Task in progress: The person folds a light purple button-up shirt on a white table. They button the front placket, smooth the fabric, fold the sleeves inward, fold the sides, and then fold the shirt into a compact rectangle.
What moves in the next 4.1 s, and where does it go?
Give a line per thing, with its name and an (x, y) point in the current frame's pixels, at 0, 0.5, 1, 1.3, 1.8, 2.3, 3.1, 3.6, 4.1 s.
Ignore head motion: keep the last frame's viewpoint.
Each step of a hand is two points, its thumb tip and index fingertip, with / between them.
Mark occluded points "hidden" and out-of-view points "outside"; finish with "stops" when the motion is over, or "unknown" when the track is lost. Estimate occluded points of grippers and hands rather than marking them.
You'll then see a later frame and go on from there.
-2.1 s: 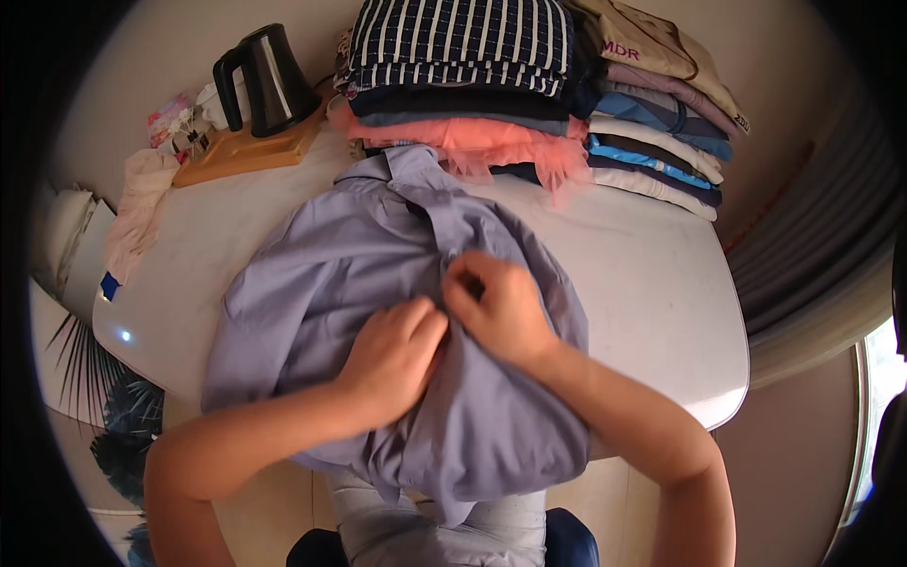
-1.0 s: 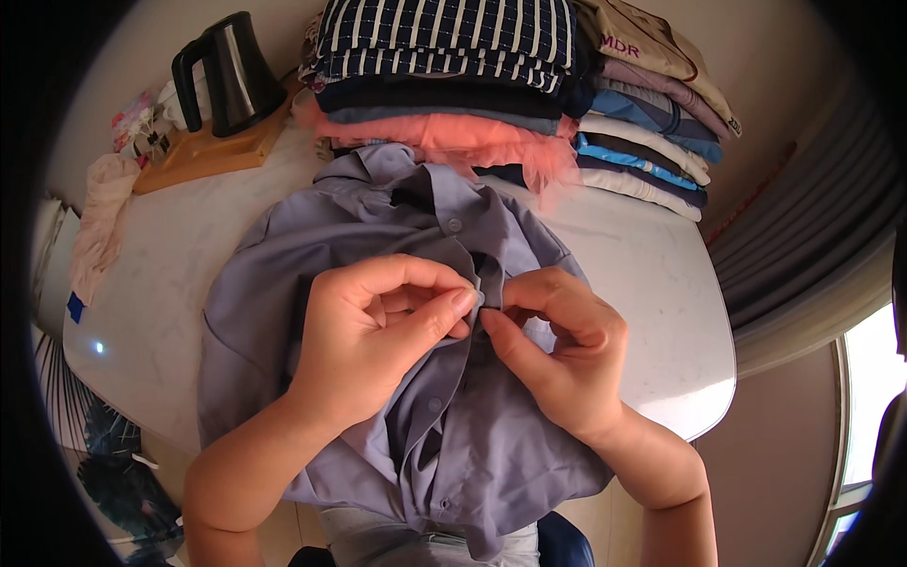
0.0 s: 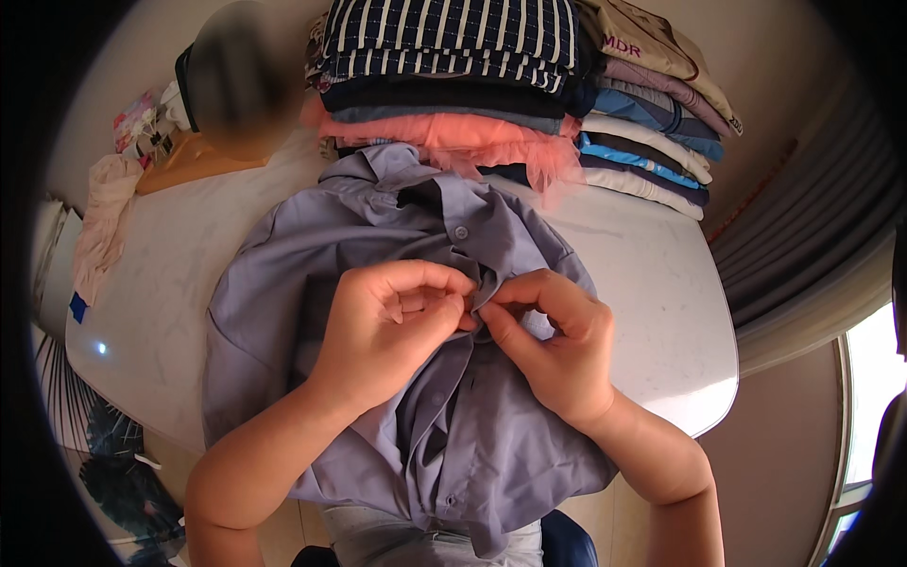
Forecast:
light purple button-up shirt: (425, 354) (426, 353) (431, 357) (435, 360) (421, 354) (417, 333) (414, 343) (416, 331) (423, 342)
left hand: (466, 301)/(470, 290) (466, 302)/(466, 298) (464, 304)/(463, 295) (462, 304)/(462, 296) (456, 287)/(450, 288) (440, 420)/(433, 402) (461, 362)/(446, 362) (440, 421)/(441, 403) (457, 380)/(450, 373)
right hand: (491, 312)/(495, 299) (487, 315)/(493, 306) (490, 312)/(494, 303) (511, 300)/(502, 302) (460, 414)/(491, 409) (510, 406)/(529, 390) (521, 362)/(529, 355) (493, 384)/(494, 375) (483, 370)/(485, 359)

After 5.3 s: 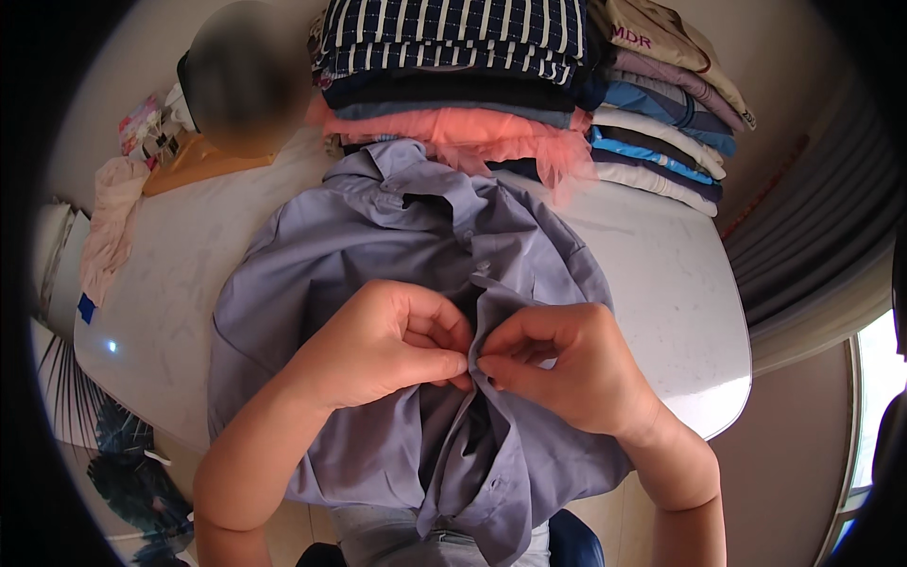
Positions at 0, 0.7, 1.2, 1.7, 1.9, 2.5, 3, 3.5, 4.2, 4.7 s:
light purple button-up shirt: (425, 343) (429, 346) (433, 350) (425, 353) (424, 352) (423, 353) (426, 360) (432, 371) (410, 369) (394, 368)
left hand: (469, 362)/(467, 354) (474, 374)/(453, 345) (475, 375)/(448, 324) (477, 394)/(454, 333) (489, 396)/(473, 333) (488, 410)/(454, 394) (478, 348)/(471, 359) (352, 408)/(370, 345) (302, 341)/(305, 295) (418, 467)/(390, 401)
right hand: (492, 369)/(488, 358) (503, 385)/(497, 369) (501, 388)/(506, 377) (503, 385)/(512, 402) (503, 390)/(509, 405) (500, 390)/(496, 401) (516, 356)/(512, 371) (517, 268)/(512, 277) (476, 412)/(502, 402) (483, 478)/(447, 456)

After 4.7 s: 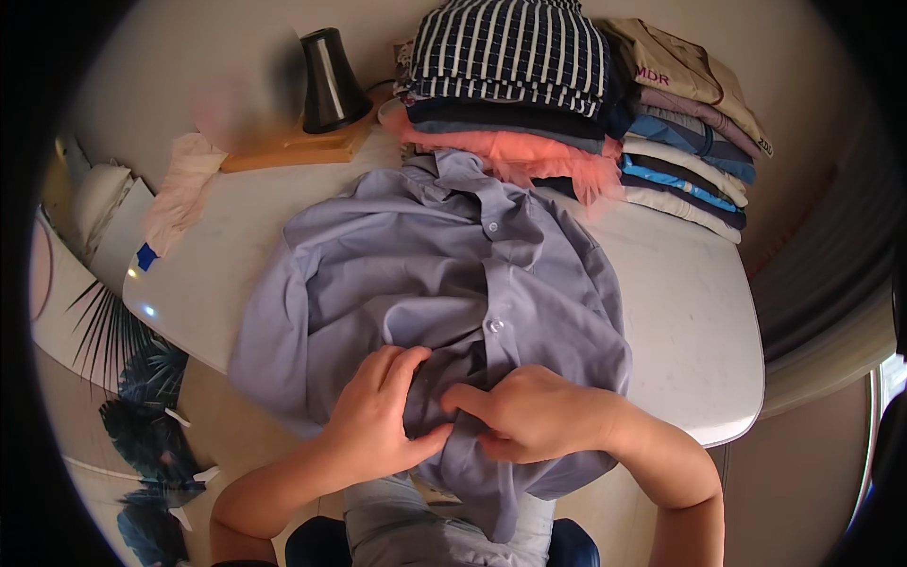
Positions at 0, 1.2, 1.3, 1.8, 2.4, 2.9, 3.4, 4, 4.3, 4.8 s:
light purple button-up shirt: (437, 329) (436, 340) (438, 340) (448, 335) (460, 303) (464, 286) (456, 287) (452, 284) (455, 284) (461, 283)
left hand: (440, 423)/(429, 354) (479, 434)/(486, 419) (481, 439)/(481, 426) (504, 292)/(498, 281) (494, 297)/(495, 299) (500, 332)/(509, 335) (502, 326)/(508, 330) (498, 320)/(504, 319) (501, 330)/(501, 332) (492, 328)/(491, 327)
right hand: (496, 439)/(468, 412) (564, 407)/(572, 388) (590, 387)/(585, 360) (562, 326)/(576, 328) (524, 302)/(530, 312) (526, 337)/(530, 336) (530, 340)/(536, 336) (527, 340)/(523, 328) (516, 344)/(524, 331) (520, 338)/(523, 323)

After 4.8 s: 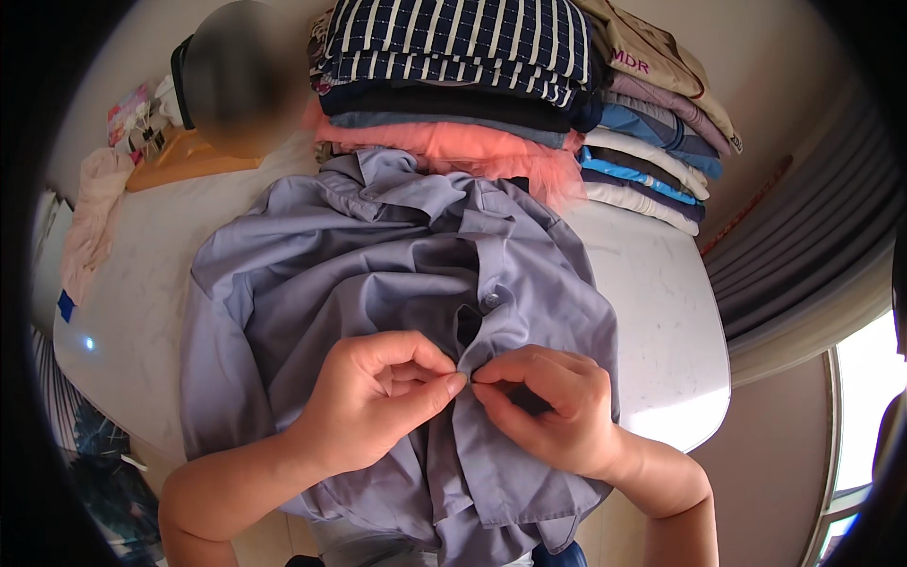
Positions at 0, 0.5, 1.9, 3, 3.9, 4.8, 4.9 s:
light purple button-up shirt: (405, 332) (410, 331) (411, 342) (394, 370) (411, 375) (439, 433) (434, 436)
left hand: (452, 386)/(450, 383) (452, 388)/(445, 384) (464, 406)/(435, 416) (394, 322)/(390, 249) (392, 313)/(380, 287) (395, 535)/(426, 528) (391, 530)/(428, 522)
right hand: (485, 390)/(490, 377) (484, 392)/(491, 379) (486, 413)/(482, 408) (515, 410)/(505, 405) (520, 313)/(553, 241) (517, 366)/(484, 300) (529, 376)/(484, 336)

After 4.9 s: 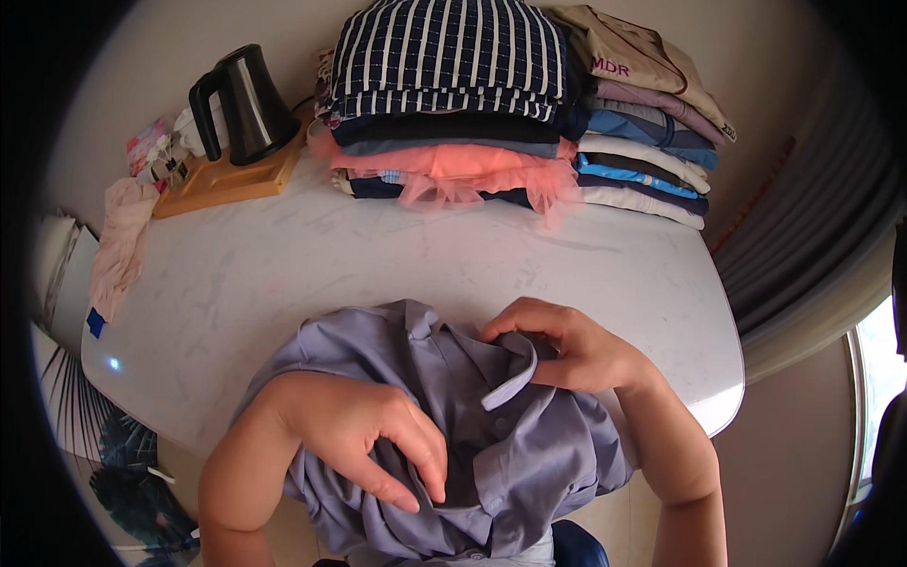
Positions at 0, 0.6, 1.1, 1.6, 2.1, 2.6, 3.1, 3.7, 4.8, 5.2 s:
light purple button-up shirt: (446, 422) (424, 430) (430, 418) (425, 428) (432, 420) (433, 432) (419, 427) (417, 427) (436, 426) (439, 424)
left hand: (405, 508)/(439, 501) (445, 357)/(421, 382) (373, 299)/(397, 266) (392, 320)/(423, 306) (366, 295)/(386, 251) (409, 350)/(419, 319) (406, 302)/(397, 296) (420, 334)/(420, 303) (422, 357)/(447, 333) (400, 332)/(418, 299)
right hand: (535, 369)/(491, 333) (509, 408)/(490, 408) (550, 336)/(520, 288) (495, 386)/(505, 390) (592, 290)/(557, 277) (536, 331)/(535, 279) (536, 417)/(499, 356) (543, 358)/(540, 349) (550, 322)/(566, 292) (611, 309)/(604, 316)

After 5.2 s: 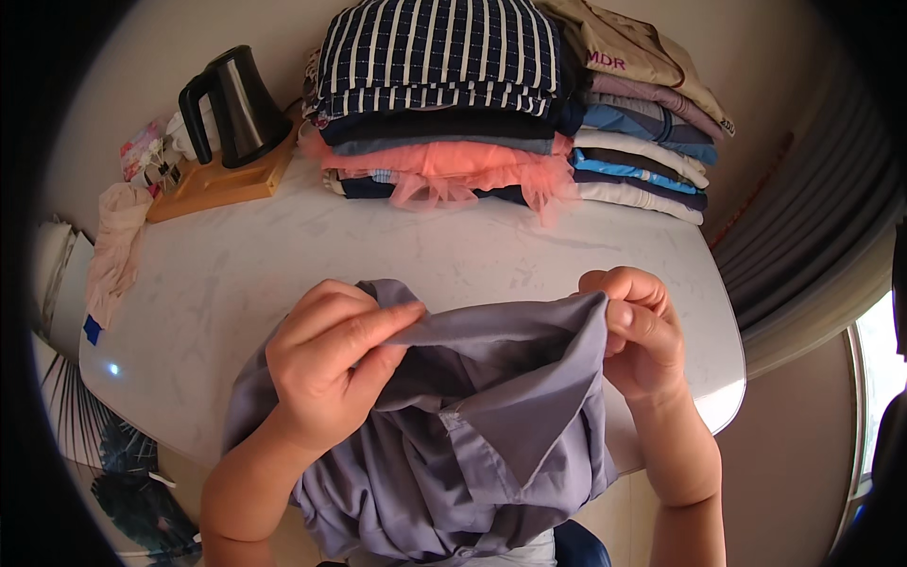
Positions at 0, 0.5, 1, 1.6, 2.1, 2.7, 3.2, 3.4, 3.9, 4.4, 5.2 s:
light purple button-up shirt: (432, 432) (414, 436) (414, 438) (416, 438) (416, 431) (415, 435) (415, 431) (423, 435) (422, 439) (413, 443) (409, 444)
left hand: (391, 336)/(408, 303) (365, 293)/(372, 275) (355, 296)/(359, 282) (373, 297)/(377, 284) (378, 301)/(381, 285) (346, 292)/(363, 274) (424, 433)/(444, 421) (450, 398)/(469, 368) (456, 390)/(479, 337) (424, 370)/(434, 359) (427, 359)/(410, 358)
right hand: (610, 311)/(602, 317) (558, 342)/(566, 372) (510, 356)/(500, 384) (574, 362)/(552, 332) (542, 368)/(515, 343) (523, 366)/(504, 367) (499, 429)/(490, 417) (498, 424)/(492, 401) (515, 348)/(509, 350) (533, 368)/(534, 330) (536, 361)/(537, 366)

